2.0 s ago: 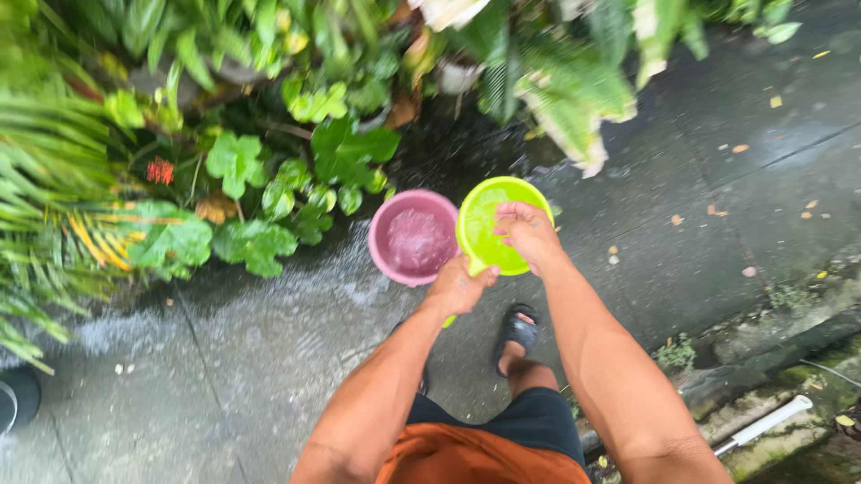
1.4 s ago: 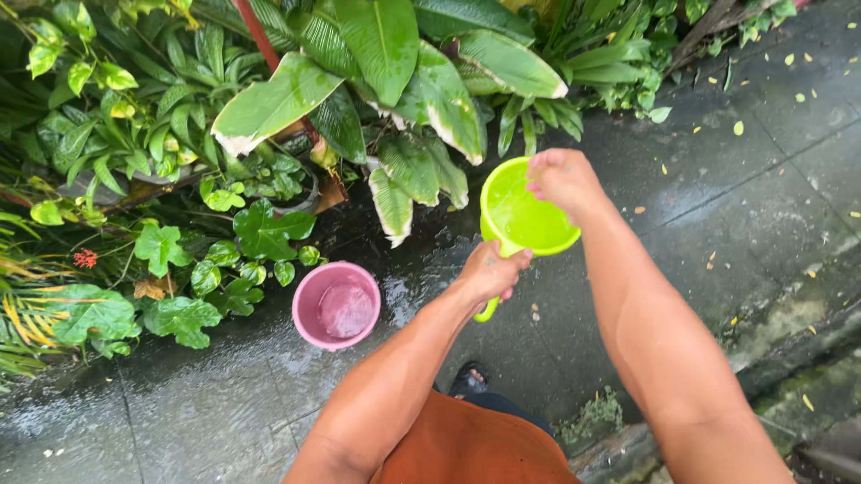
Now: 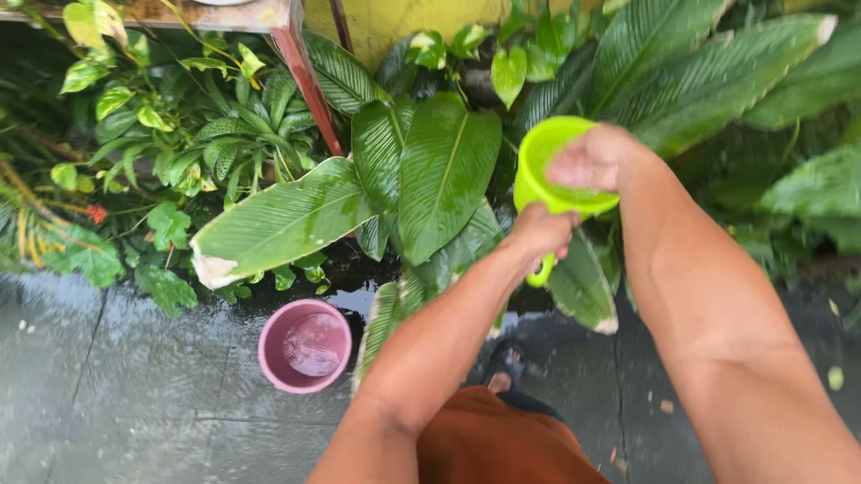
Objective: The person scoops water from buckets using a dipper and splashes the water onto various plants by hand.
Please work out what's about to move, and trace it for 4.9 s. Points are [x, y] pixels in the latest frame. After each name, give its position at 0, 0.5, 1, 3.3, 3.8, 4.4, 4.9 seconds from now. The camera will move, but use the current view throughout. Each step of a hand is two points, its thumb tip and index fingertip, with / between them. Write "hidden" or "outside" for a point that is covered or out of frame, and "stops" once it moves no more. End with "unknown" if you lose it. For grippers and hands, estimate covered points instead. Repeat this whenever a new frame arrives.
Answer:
lime green plastic dipper: [562, 171] [558, 163] [551, 161] [558, 184] [565, 190] [555, 196] [566, 234]
left hand: [579, 218]/[572, 229] [574, 210]/[563, 216] [562, 208]/[554, 216] [552, 236]/[538, 237] [558, 239]/[545, 243] [549, 242]/[537, 249] [548, 284]/[541, 287]
right hand: [568, 138]/[554, 143] [553, 127]/[551, 133] outside [545, 184]/[540, 179] [584, 166]/[585, 170] [576, 147]/[570, 141] [581, 221]/[578, 226]

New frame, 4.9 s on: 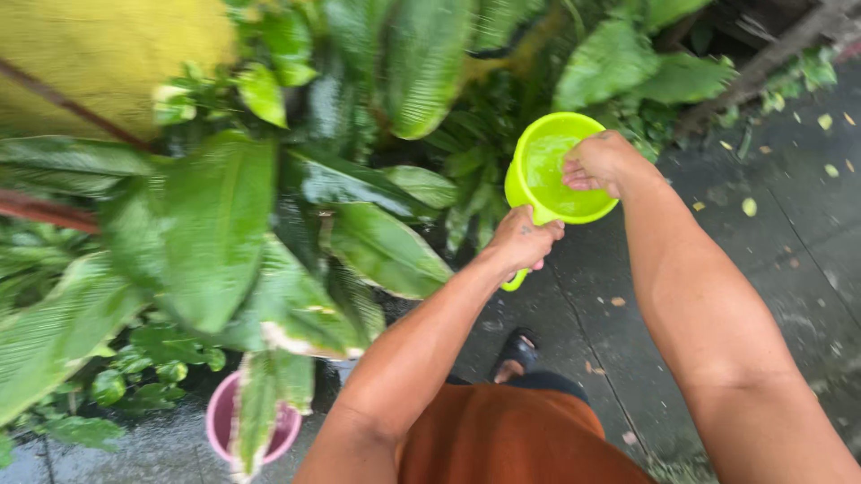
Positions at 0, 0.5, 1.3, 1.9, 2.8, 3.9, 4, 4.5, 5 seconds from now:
lime green plastic dipper: [562, 171] [573, 211] [456, 186] [464, 158] [508, 135] [522, 120] [513, 133] [513, 124] [510, 135]
left hand: [563, 225]/[557, 231] [571, 264]/[564, 268] [459, 239]/[453, 239] [474, 205]/[472, 210] [527, 182]/[519, 191] [539, 174]/[527, 182] [535, 185]/[532, 182] [534, 174]/[519, 181] [532, 180]/[523, 190]

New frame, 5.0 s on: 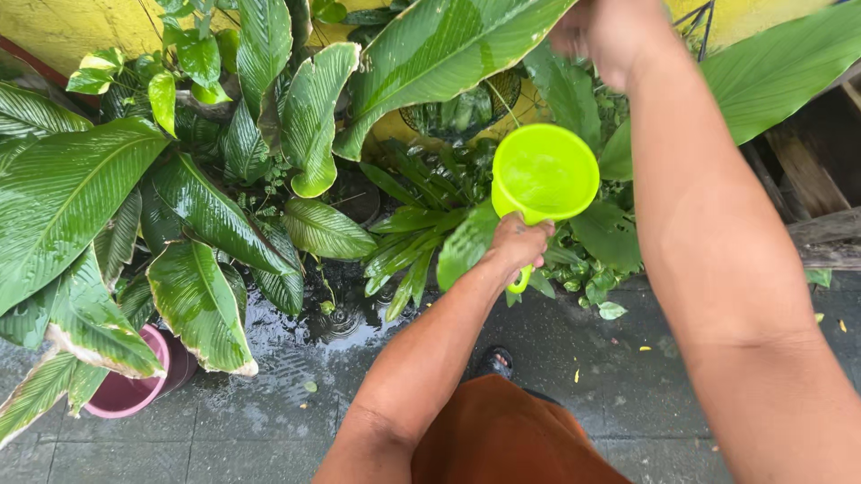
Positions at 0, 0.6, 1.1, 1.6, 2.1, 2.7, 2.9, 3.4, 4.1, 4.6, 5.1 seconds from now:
lime green plastic dipper: [543, 176] [565, 234] [541, 236] [483, 248] [480, 252] [514, 202] [525, 201] [476, 154] [434, 146] [495, 170] [512, 183]
left hand: [554, 224]/[542, 231] [571, 275]/[561, 278] [533, 292]/[524, 290] [469, 300]/[463, 295] [481, 297]/[479, 296] [499, 259]/[488, 257] [516, 256]/[498, 243] [474, 210]/[468, 213] [435, 193]/[428, 198] [477, 221]/[466, 218] [501, 230]/[497, 231]
right hand: [562, 20]/[547, 30] [577, 117]/[553, 125] [538, 225]/[535, 225] [498, 223]/[494, 225] [517, 165]/[502, 178] [519, 197]/[529, 196] [514, 189]/[512, 197] [501, 59]/[493, 63] outside [498, 174]/[509, 181] [543, 60]/[535, 64]

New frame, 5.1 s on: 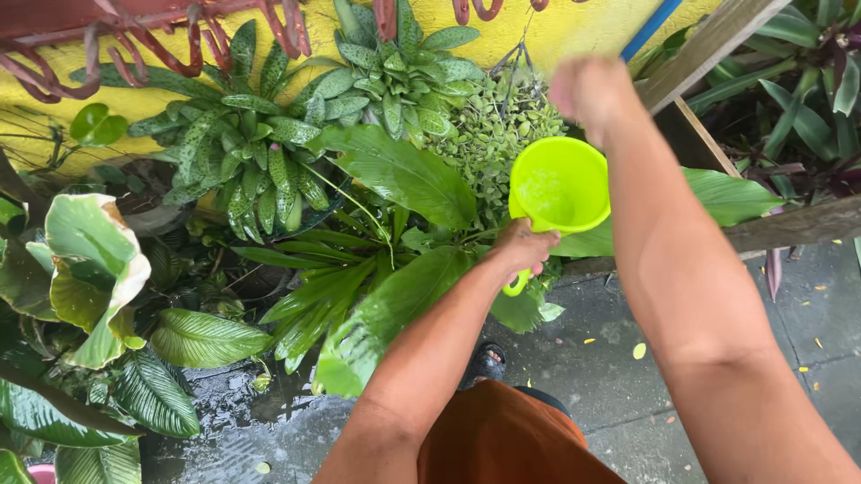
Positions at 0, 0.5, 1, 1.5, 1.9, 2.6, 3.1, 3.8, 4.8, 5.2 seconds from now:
lime green plastic dipper: [560, 188] [567, 186] [579, 173] [557, 176] [590, 193] [576, 193] [553, 169] [565, 173] [485, 144] [473, 157]
left hand: [560, 236]/[553, 237] [566, 241]/[555, 238] [569, 233]/[555, 231] [567, 225]/[547, 224] [583, 249]/[567, 238] [570, 250]/[557, 248] [559, 220]/[533, 213] [567, 226]/[559, 220] [506, 191]/[496, 194] [483, 207]/[471, 207]
right hand: [571, 68]/[560, 73] [558, 150]/[541, 159] [565, 163]/[570, 164] [577, 55]/[556, 62] [565, 185]/[585, 185] [562, 183]/[571, 185] [576, 45]/[560, 51] [566, 128]/[541, 132] outside/[461, 7] [475, 139]/[483, 139]

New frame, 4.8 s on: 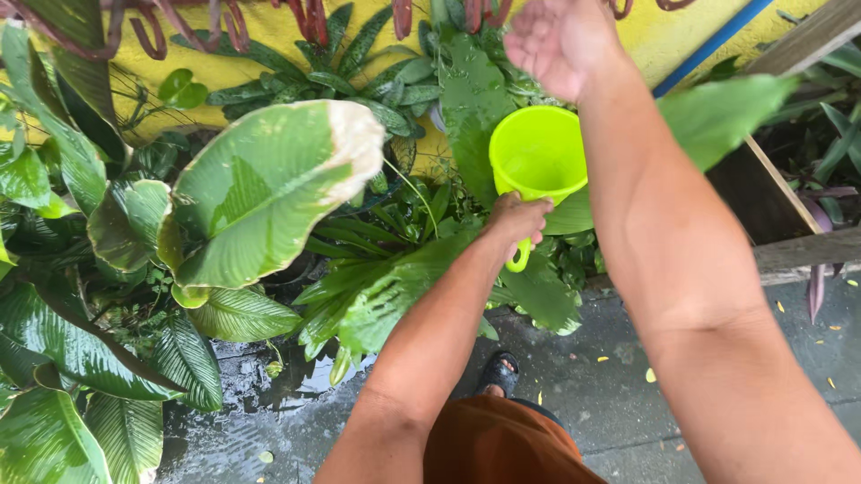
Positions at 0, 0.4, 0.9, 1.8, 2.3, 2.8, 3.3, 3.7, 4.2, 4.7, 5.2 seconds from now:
lime green plastic dipper: [538, 156] [524, 168] [522, 165] [608, 167] [695, 150] [644, 156] [673, 141] [729, 86] [648, 89] [655, 97] [626, 142]
left hand: [554, 205]/[542, 207] [529, 219]/[515, 218] [540, 213]/[530, 217] [640, 204]/[626, 208] [702, 204]/[678, 201] [674, 190]/[656, 199] [698, 191]/[661, 199] [710, 161]/[693, 151] [678, 110]/[659, 122] [677, 141]/[645, 138] [659, 181]/[634, 183]
right hand: outside/[537, 20] [522, 151]/[530, 152] [532, 53]/[510, 66] [602, 71]/[574, 79] [643, 156]/[645, 155] [727, 59]/[718, 69] [661, 173]/[654, 178] [683, 135]/[664, 131] [690, 97]/[669, 96] [649, 114]/[630, 117] [634, 136]/[619, 136]

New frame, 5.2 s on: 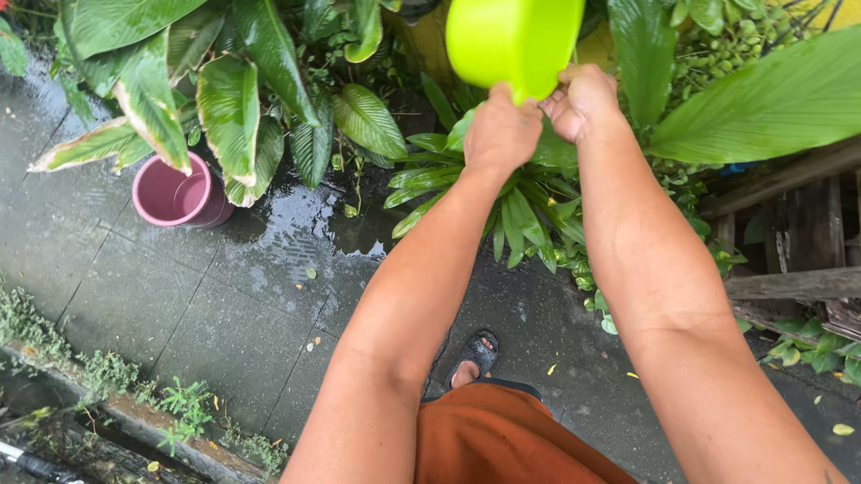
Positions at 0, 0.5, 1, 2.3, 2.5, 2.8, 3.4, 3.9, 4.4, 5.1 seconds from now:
lime green plastic dipper: [515, 40] [416, 95] [239, 135] [194, 178] [228, 180] [256, 163] [278, 174] [275, 224] [368, 271] [474, 322]
left hand: [530, 103]/[512, 96] [434, 148]/[438, 156] [262, 187]/[279, 191] [220, 203]/[231, 206] [248, 204]/[244, 207] [265, 191]/[262, 194] [276, 197]/[275, 203] [259, 254]/[262, 253] [342, 312]/[338, 314] [430, 339]/[413, 335]
right hand: [563, 67]/[553, 62] [474, 98]/[471, 84] [289, 113]/[287, 93] [242, 165]/[248, 157] [256, 168]/[264, 161] [267, 168]/[274, 160] [269, 164]/[275, 158] [296, 211]/[305, 207] [386, 260]/[401, 255] [512, 295]/[518, 292]

